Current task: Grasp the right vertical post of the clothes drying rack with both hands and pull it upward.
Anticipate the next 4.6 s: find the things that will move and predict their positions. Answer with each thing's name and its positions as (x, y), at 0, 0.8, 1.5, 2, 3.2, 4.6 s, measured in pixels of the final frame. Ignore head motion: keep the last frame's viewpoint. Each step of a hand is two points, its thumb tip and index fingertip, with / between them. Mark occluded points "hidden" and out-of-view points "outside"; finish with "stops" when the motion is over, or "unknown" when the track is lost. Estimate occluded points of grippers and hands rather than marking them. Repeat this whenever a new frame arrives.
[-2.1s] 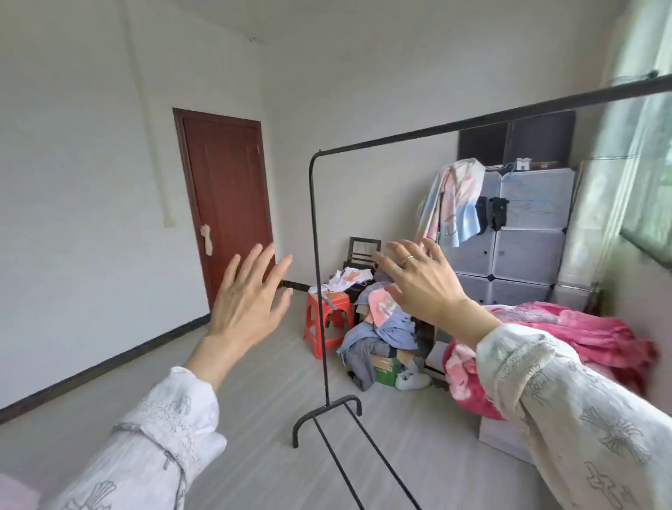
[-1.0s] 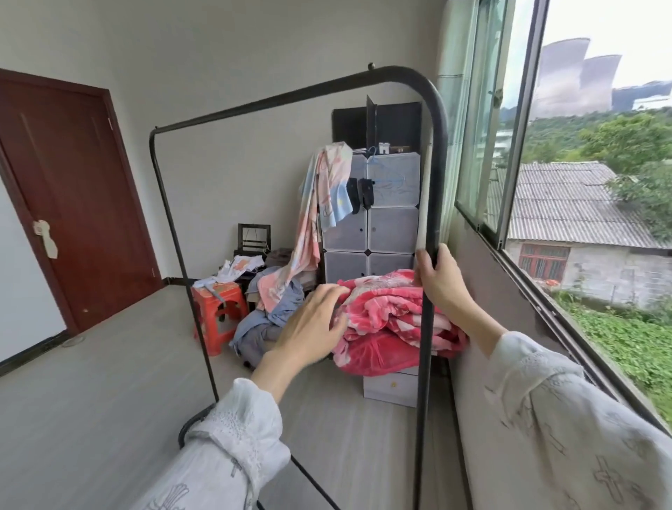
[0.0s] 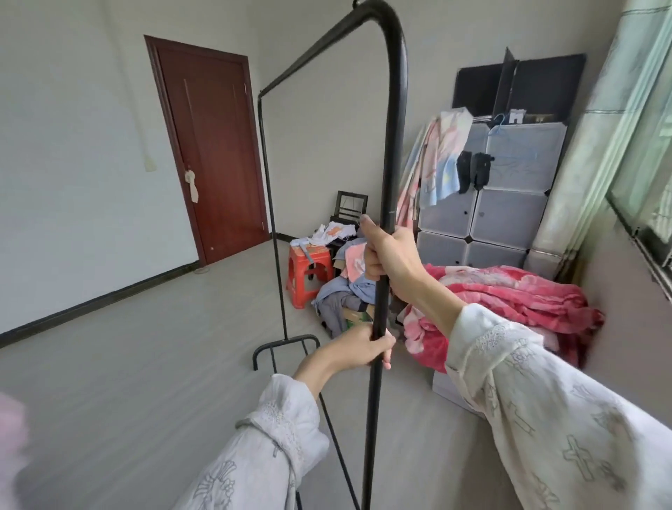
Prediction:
black metal clothes drying rack: (304, 59) (201, 72) (170, 84) (141, 87) (75, 85) (6, 83)
left hand: (392, 338)/(390, 358) (215, 307)/(203, 319) (123, 283)/(116, 287) (62, 271)/(54, 276) outside outside
right hand: (358, 217)/(384, 245) (142, 216)/(158, 243) (72, 214)/(75, 220) (5, 209)/(9, 213) outside outside

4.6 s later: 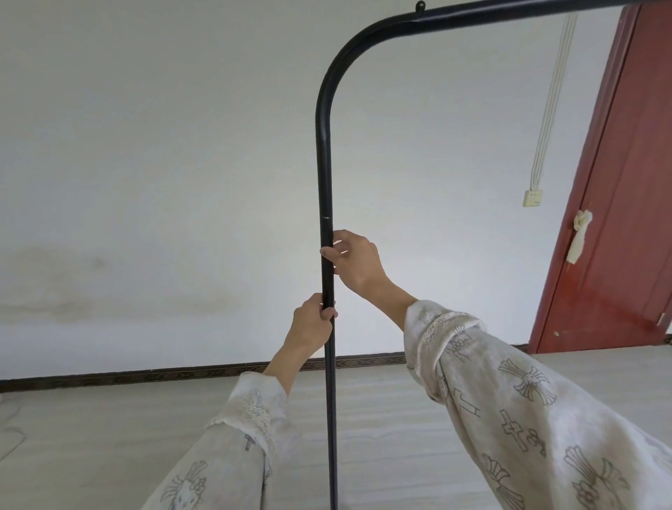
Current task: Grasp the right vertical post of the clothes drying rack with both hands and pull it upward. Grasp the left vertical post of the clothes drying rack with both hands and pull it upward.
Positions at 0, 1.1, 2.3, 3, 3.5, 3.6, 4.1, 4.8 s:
black metal clothes drying rack: (588, 3) (579, 41) outside outside outside outside outside outside
left hand: (324, 309)/(333, 307) (327, 258)/(328, 253) outside outside outside outside outside outside
right hand: (324, 250)/(323, 244) (369, 238)/(363, 234) unknown

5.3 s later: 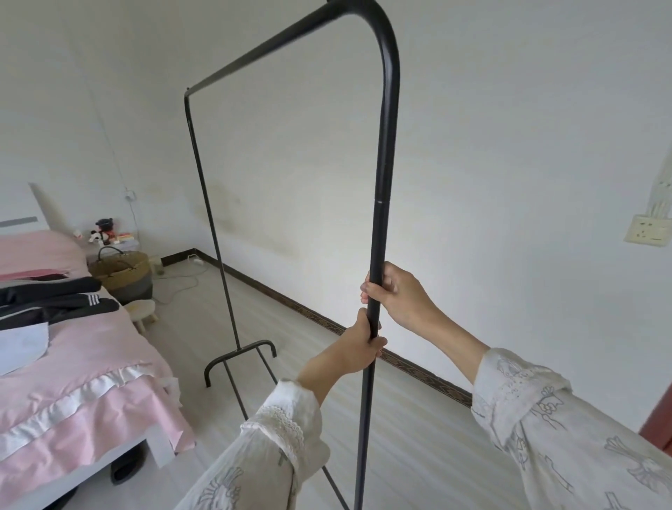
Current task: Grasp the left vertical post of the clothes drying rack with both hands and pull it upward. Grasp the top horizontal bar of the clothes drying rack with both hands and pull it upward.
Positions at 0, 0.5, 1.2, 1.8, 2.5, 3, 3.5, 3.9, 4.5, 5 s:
black metal clothes drying rack: (247, 59) (285, 74) (290, 87) (290, 93) (307, 95) (307, 98) (294, 105) (379, 173) (264, 78) (264, 78)
left hand: (381, 335)/(376, 325) (393, 275)/(394, 270) (384, 237)/(381, 230) (378, 216)/(374, 216) (390, 199)/(387, 198) (393, 198)/(388, 193) (393, 201)/(389, 200) (392, 206)/(390, 206) (326, 221)/(330, 223) (246, 208)/(247, 207)
right hand: (364, 284)/(367, 286) (388, 234)/(390, 236) (378, 205)/(379, 207) (374, 189)/(374, 191) (387, 177)/(388, 178) (388, 176)/(389, 176) (388, 179)/(388, 182) (389, 182)/(393, 190) (348, 206)/(350, 211) (271, 193)/(272, 198)

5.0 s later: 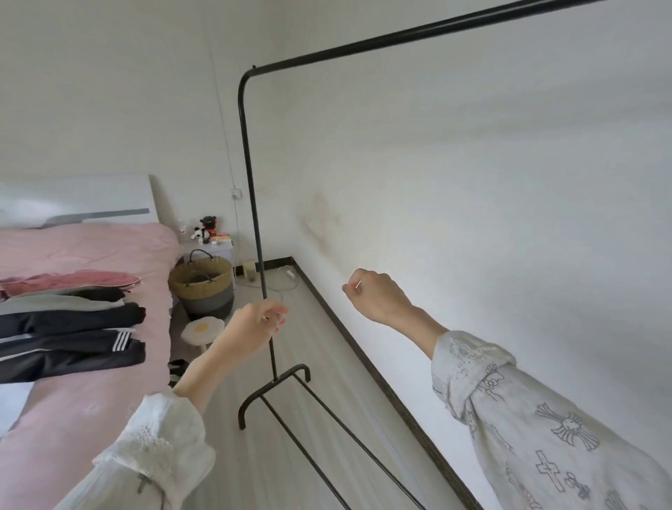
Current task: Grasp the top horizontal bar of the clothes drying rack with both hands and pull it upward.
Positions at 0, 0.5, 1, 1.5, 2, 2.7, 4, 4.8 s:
black metal clothes drying rack: (420, 33) (420, 33) (420, 33) (239, 150) (274, 152) (332, 164) (388, 179) (372, 76)
left hand: (278, 315)/(286, 308) (225, 240)/(232, 240) (217, 208)/(222, 209) (249, 188)/(254, 185) (268, 184)/(268, 182) (306, 179)/(307, 177) (319, 180)/(317, 179) (318, 174)/(325, 172)
right hand: (347, 285)/(350, 293) (273, 224)/(276, 231) (250, 208)/(254, 212) (249, 207)/(255, 209) (268, 203)/(271, 206) (305, 196)/(309, 197) (320, 197)/(321, 204) (319, 194)/(322, 199)

